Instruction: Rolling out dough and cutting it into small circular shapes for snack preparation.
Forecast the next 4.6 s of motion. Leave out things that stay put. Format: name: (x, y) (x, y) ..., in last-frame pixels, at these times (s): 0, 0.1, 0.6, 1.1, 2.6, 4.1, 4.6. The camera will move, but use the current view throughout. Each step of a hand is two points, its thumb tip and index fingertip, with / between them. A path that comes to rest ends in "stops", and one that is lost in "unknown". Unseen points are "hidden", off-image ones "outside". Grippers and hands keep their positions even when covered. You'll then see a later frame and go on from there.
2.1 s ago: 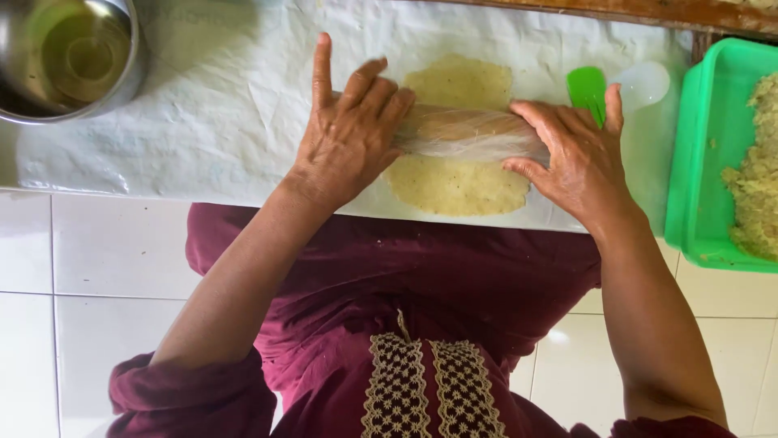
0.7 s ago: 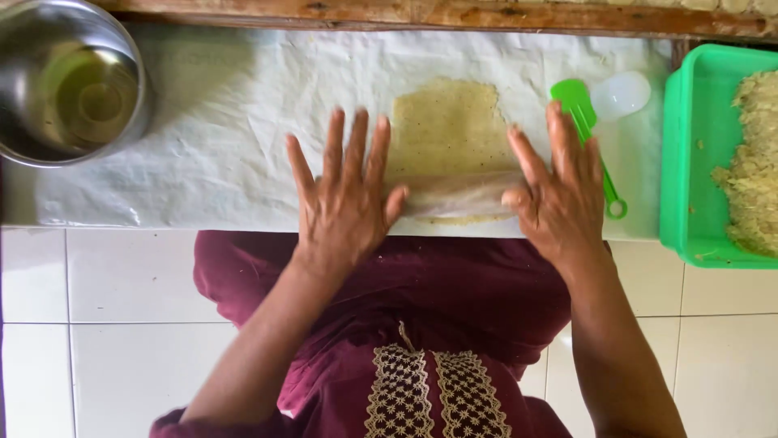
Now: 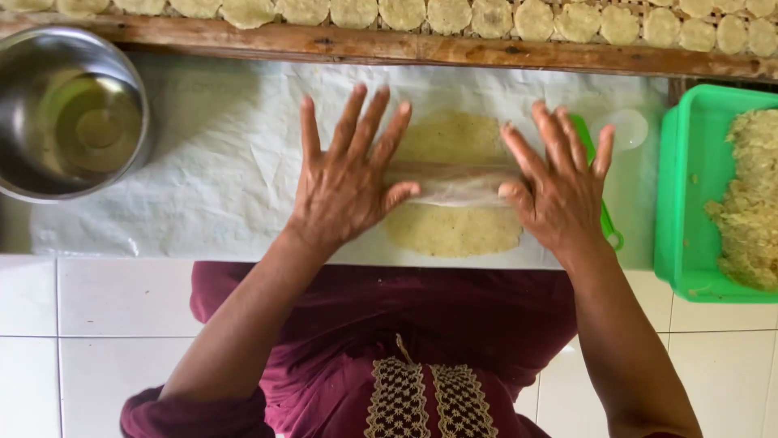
plastic-wrapped wooden rolling pin: (455, 185) (454, 173) (450, 135) (453, 195) (454, 205) (161, 175) (159, 169)
small translucent plastic cup: (625, 129) (625, 129) (625, 129) (625, 129) (625, 129) (625, 129) (547, 120)
left hand: (419, 190)/(406, 108) (422, 148)/(411, 68) (383, 57)/(374, 12) (395, 226)/(385, 164) (408, 200)/(388, 137) (182, 250)/(123, 205) (277, 194)/(282, 146)
right hand: (499, 193)/(502, 138) (506, 152)/(506, 98) (506, 76)/(512, 18) (516, 241)/(522, 167) (504, 186)/(518, 136) (629, 176)/(661, 134) (611, 135)/(616, 99)

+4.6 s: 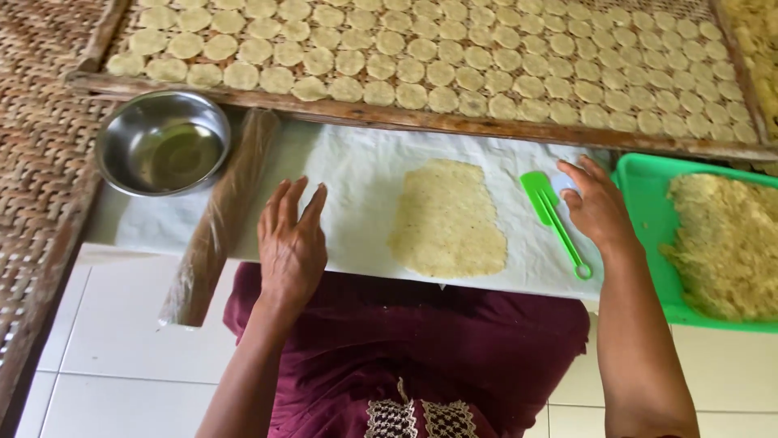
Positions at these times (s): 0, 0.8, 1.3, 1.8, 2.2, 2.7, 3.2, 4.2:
small translucent plastic cup: (514, 178) (418, 163) (415, 161) (417, 163) (420, 162) (420, 162) (422, 166) (461, 165)
left hand: (310, 225)/(319, 188) (315, 201)/(323, 157) (320, 203)/(326, 159) (323, 204)/(330, 159) (325, 205)/(331, 159) (328, 206)/(333, 160) (329, 208)/(336, 162) (330, 208)/(341, 167)
right hand: (564, 193)/(562, 167) (423, 179)/(405, 154) (428, 172)/(403, 149) (425, 172)/(407, 147) (427, 172)/(410, 145) (428, 175)/(412, 148) (429, 178)/(410, 153) (465, 178)/(450, 153)

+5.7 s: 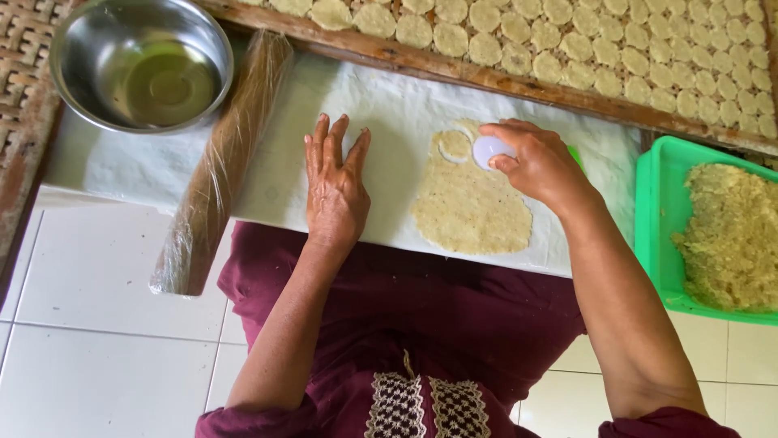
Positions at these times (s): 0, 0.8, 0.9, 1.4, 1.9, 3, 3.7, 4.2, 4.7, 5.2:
small translucent plastic cup: (492, 151) (458, 174) (450, 175) (440, 170) (440, 173) (477, 180) (477, 179) (509, 166) (518, 178) (509, 173)
right hand: (495, 156)/(488, 123) (463, 192)/(449, 156) (455, 191)/(441, 157) (447, 187)/(432, 154) (450, 189)/(433, 155) (480, 194)/(471, 160) (479, 190)/(473, 157) (510, 181)/(508, 144) (518, 192)/(516, 156) (512, 187)/(505, 152)

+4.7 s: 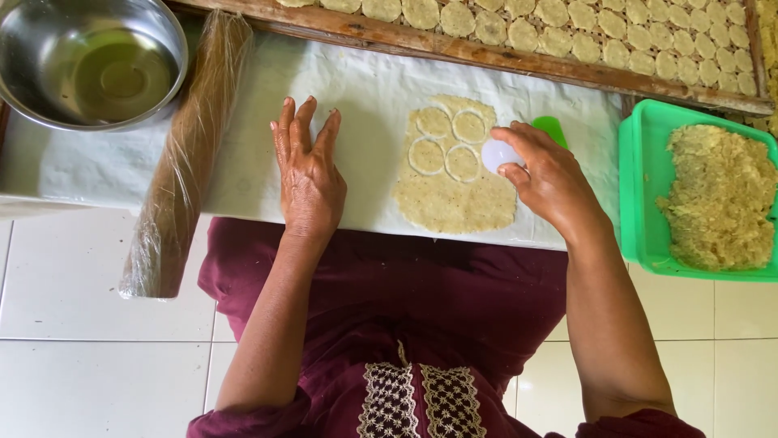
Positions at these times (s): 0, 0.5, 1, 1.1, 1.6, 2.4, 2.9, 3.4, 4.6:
small translucent plastic cup: (500, 155) (490, 151) (490, 150) (489, 154) (446, 180) (414, 192) (419, 188) (459, 199) (454, 198)
right hand: (500, 169)/(497, 132) (494, 165)/(485, 129) (494, 164)/(485, 128) (493, 166)/(485, 129) (455, 196)/(443, 156) (430, 202)/(406, 169) (434, 198)/(420, 160) (464, 215)/(455, 177) (459, 210)/(450, 175)

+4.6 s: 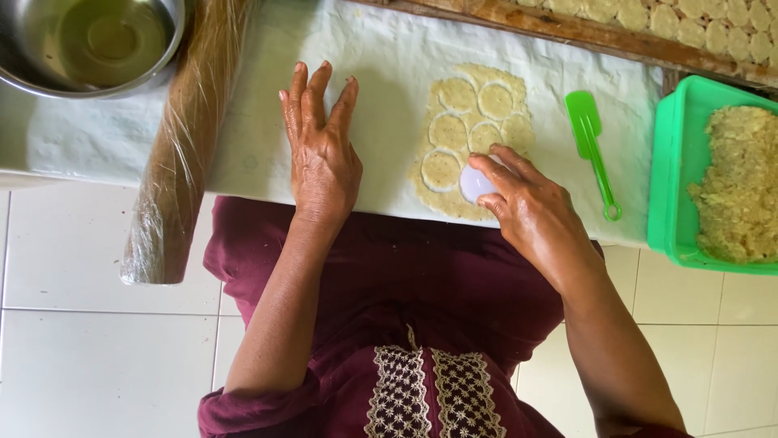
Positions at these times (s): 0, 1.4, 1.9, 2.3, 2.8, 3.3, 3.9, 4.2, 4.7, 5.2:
small translucent plastic cup: (478, 183) (511, 177) (509, 177) (513, 180) (586, 174) stops
small dough scrap: hidden hidden hidden hidden hidden (478, 86) (512, 81) (518, 106) (514, 118) (538, 153)
left hand: (325, 143)/(352, 84) (316, 136)/(345, 82) (317, 139)/(346, 83) (318, 139)/(346, 85) (314, 144)/(341, 91) (311, 145)/(337, 91) (310, 139)/(337, 86) (309, 135)/(337, 85) (306, 140)/(335, 87) (304, 140)/(334, 88)
right hand: (483, 197)/(476, 158) (513, 190)/(508, 150) (510, 191)/(506, 150) (515, 194)/(513, 152) (591, 166)/(576, 119) (513, 121)/(462, 91) (548, 116)/(531, 89) (537, 120)/(544, 114) (548, 125)/(513, 113) (554, 163)/(561, 157)

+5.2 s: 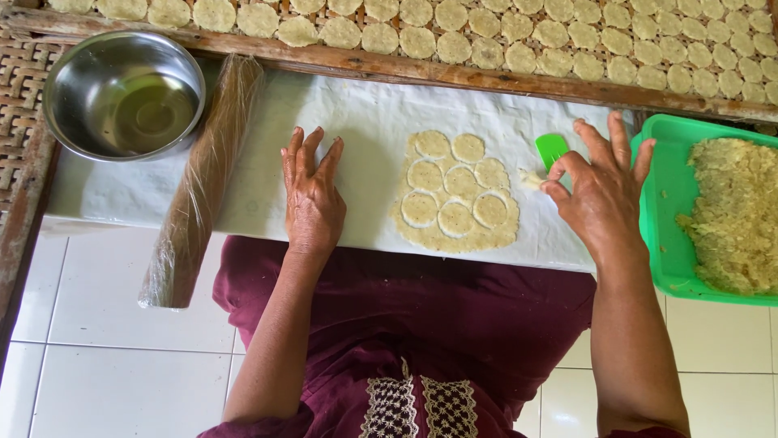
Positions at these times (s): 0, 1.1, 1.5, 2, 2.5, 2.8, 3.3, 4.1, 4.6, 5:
thin dough trimming: hidden hidden (416, 160) (413, 156) (401, 148) (411, 159) (412, 172) (408, 192) (401, 220) (398, 214)
left hand: (317, 185)/(339, 142) (398, 161)/(420, 132) (401, 177)/(415, 160) (415, 163)/(407, 152) (388, 148)/(385, 145) (395, 161)/(410, 146) (391, 178)/(408, 173) (401, 196)/(409, 174) (402, 235)/(389, 224) (393, 216)/(391, 210)
right hand: (549, 187)/(554, 180) (558, 224)/(546, 198) (555, 223)/(548, 198) (555, 222)/(549, 197) (553, 221)/(548, 196) (554, 221)/(548, 196) (555, 220)/(548, 196) (556, 219)/(548, 195) (555, 219)/(554, 192) (556, 220)/(558, 195)

